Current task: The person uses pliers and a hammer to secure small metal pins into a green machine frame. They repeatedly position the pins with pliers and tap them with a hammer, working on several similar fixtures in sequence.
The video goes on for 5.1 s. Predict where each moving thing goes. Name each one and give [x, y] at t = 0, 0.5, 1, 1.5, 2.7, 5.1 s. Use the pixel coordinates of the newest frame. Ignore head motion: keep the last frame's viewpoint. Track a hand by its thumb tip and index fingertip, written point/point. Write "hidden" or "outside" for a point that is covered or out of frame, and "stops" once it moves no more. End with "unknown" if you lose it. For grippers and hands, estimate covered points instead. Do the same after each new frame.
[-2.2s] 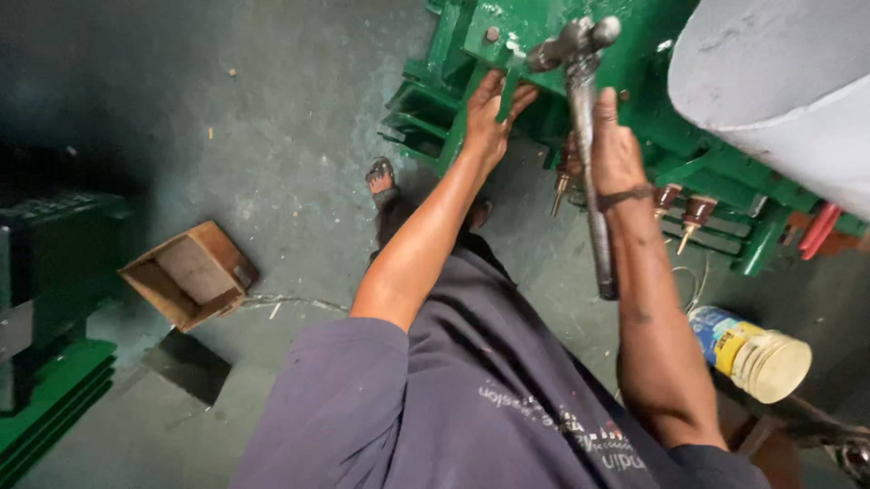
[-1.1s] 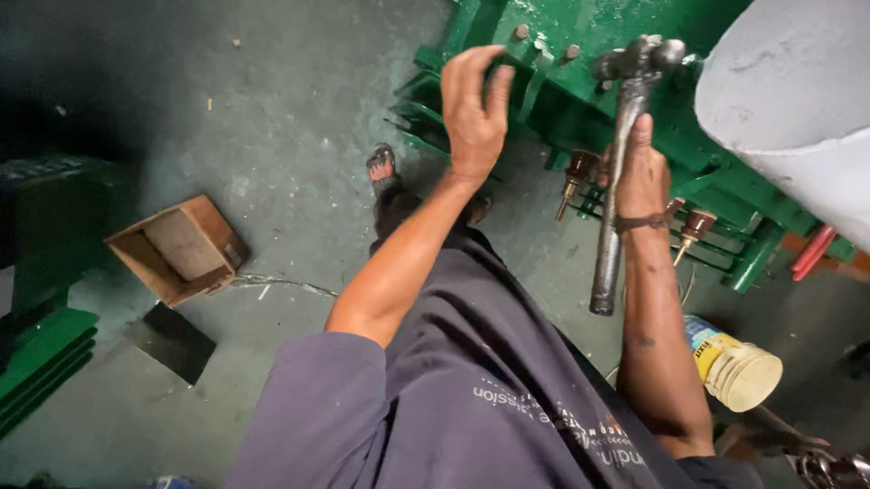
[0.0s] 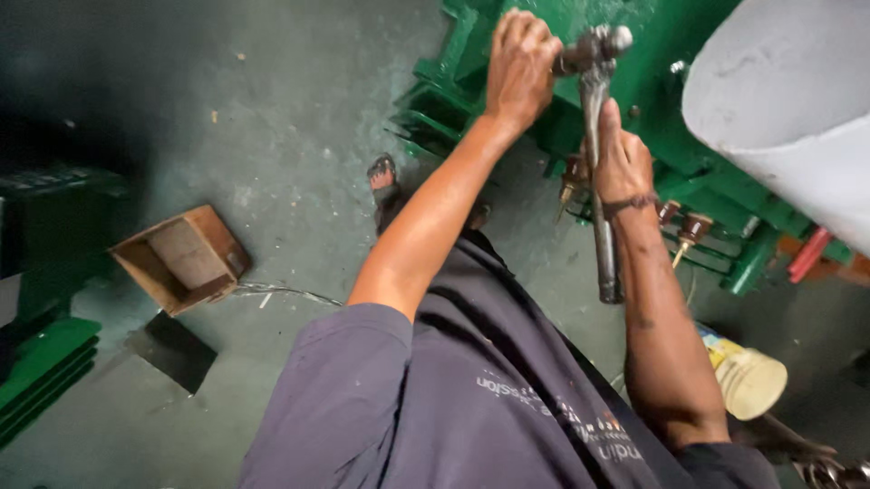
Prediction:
steel ball-peen hammer: [597, 147] [606, 135] [591, 144] [570, 304] hidden [740, 343]
left hand: [552, 57]/[560, 45] [542, 57]/[534, 40] [530, 88]/[536, 54] [553, 70]/[559, 57] [584, 155]/[600, 124] unknown
right hand: [619, 86]/[584, 152] [620, 63]/[588, 133] [617, 68]/[597, 142] [577, 278]/[555, 311] [578, 359]/[568, 365] [717, 340]/[711, 345]

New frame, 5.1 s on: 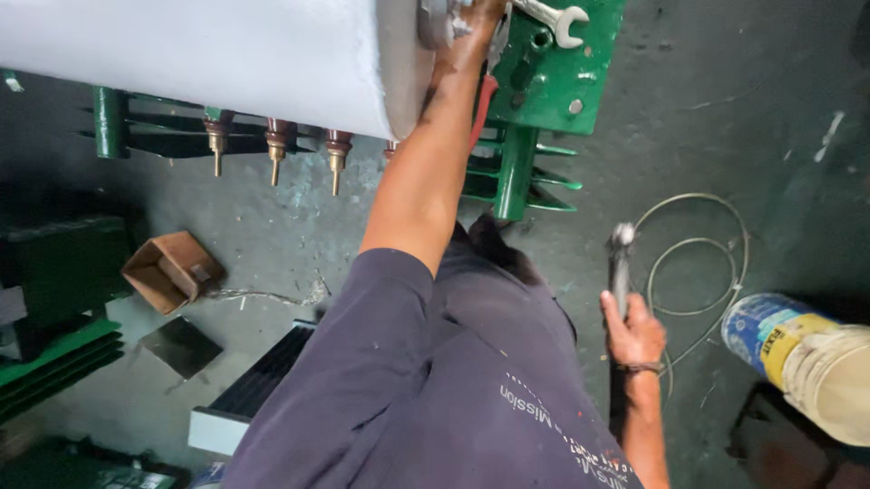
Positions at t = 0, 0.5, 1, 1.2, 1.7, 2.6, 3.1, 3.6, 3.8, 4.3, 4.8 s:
steel ball-peen hammer: [620, 299] [641, 7] [584, 35] stops
red-handled pliers: [487, 92] [487, 92] [487, 92] [487, 92] [483, 73] [370, 234] [346, 250] [337, 253] [340, 252] [347, 252] [340, 253]
small metal pin: hidden hidden hidden hidden [608, 144] [448, 183] [404, 174] [385, 192] [388, 193] [389, 189] [378, 183]
right hand: [599, 298]/[612, 309] [618, 41]/[644, 16] [592, 34]/[616, 10] [580, 94]/[588, 74] [623, 140]/[630, 128] [454, 189]/[457, 178] [412, 186]/[417, 176] [393, 198]/[396, 188] [395, 199]/[398, 192] [401, 207]/[407, 200] [436, 205]/[432, 213]

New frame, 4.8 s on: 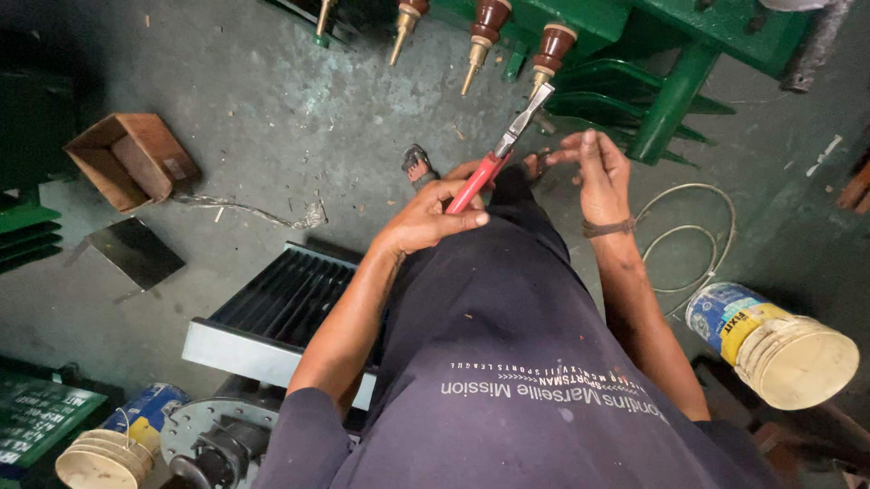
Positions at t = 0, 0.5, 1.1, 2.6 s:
red-handled pliers: [493, 162] [501, 170] [489, 177] [540, 151]
small metal pin: [546, 90] [560, 107] [545, 112] [577, 90]
left hand: [485, 223]/[480, 215] [492, 229]/[487, 217] [477, 232]/[478, 225] [526, 216]/[535, 187]
right hand: [592, 131]/[566, 141] [562, 131]/[544, 141] [524, 148]/[534, 140] [582, 106]/[571, 119]

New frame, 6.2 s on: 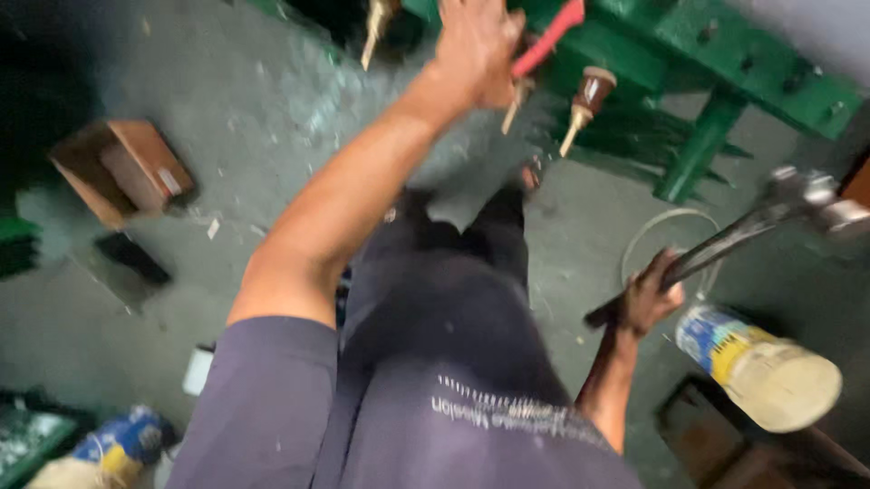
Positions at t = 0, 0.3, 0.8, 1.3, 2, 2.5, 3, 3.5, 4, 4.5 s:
steel ball-peen hammer: [720, 244] [674, 227] [630, 74] [711, 209] [592, 110] [621, 74] [596, 159] [634, 110] [647, 78] [635, 146]
red-handled pliers: hidden [564, 23] [579, 1] [582, 2] outside outside [586, 3] [432, 147] [411, 194] [500, 185]
right hand: [672, 251]/[658, 266] [654, 245]/[630, 230] [642, 90]/[599, 68] [660, 176]/[621, 144] [605, 137]/[561, 137] [620, 72]/[583, 80] [585, 179]/[551, 200] [668, 85]/[626, 128] outside/[641, 83] [595, 139]/[609, 152]

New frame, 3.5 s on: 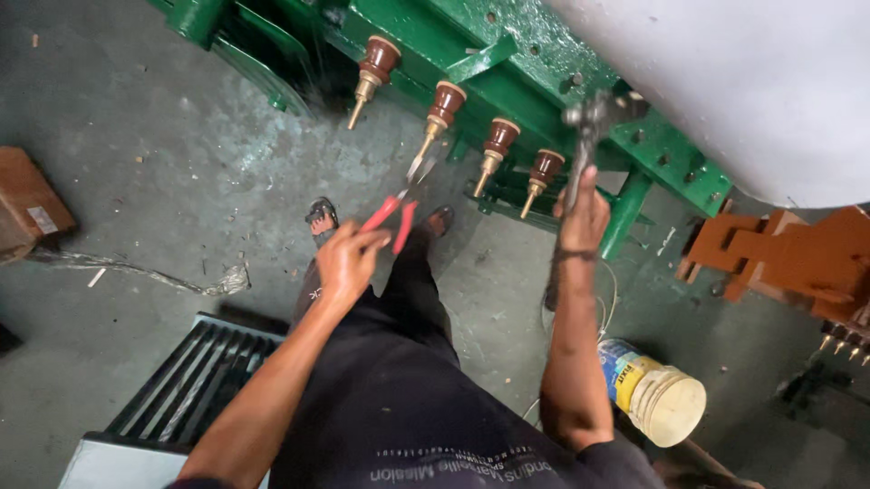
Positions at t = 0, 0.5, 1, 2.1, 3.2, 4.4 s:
steel ball-peen hammer: [575, 190] [581, 165] [575, 218] [689, 327] [735, 223] [722, 178]
red-handled pliers: [400, 206] [376, 250] [466, 245] [636, 327] [629, 228] [515, 254]
left hand: [382, 241]/[385, 233] [355, 282]/[360, 260] [437, 262]/[441, 243] [542, 81]/[543, 58] [610, 268]/[623, 240] [525, 291]/[519, 285]
right hand: [603, 176]/[567, 203] [602, 113]/[576, 169] [543, 210]/[554, 221] [648, 311]/[647, 316] [676, 232]/[681, 226] [703, 77]/[714, 77]

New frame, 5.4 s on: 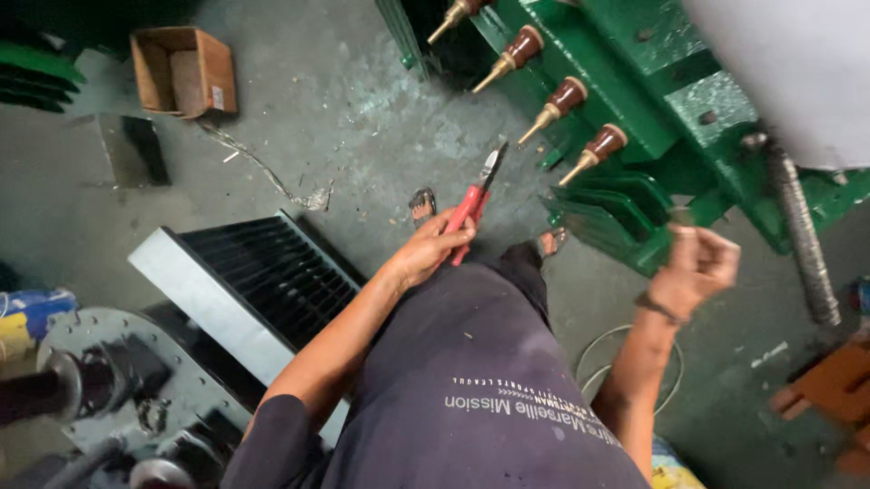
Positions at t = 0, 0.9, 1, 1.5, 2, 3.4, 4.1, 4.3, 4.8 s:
steel ball-peen hammer: [797, 215] [797, 215] [797, 215] [797, 215] [797, 215] [640, 97] [713, 20] [594, 82] [606, 57]
red-handled pliers: [474, 198] [447, 212] [447, 212] [471, 223] [517, 178] [433, 173] [418, 174] [427, 174] [411, 166]
small metal pin: [681, 216] [495, 185] [495, 186] [521, 185] hidden hidden hidden hidden hidden
left hand: [473, 232]/[473, 228] [427, 260]/[438, 248] [427, 260]/[438, 248] [436, 280]/[446, 253] [467, 240]/[479, 200] [437, 233]/[426, 206] [427, 229]/[416, 208] [431, 226]/[421, 202] [424, 219]/[411, 199]
right hand: [689, 223]/[703, 228] [502, 195]/[514, 193] [502, 195]/[513, 192] [478, 201]/[488, 194] [537, 170]/[529, 165] [681, 128]/[644, 166] [696, 70]/[667, 103] [649, 66]/[627, 128] [645, 48]/[643, 122]

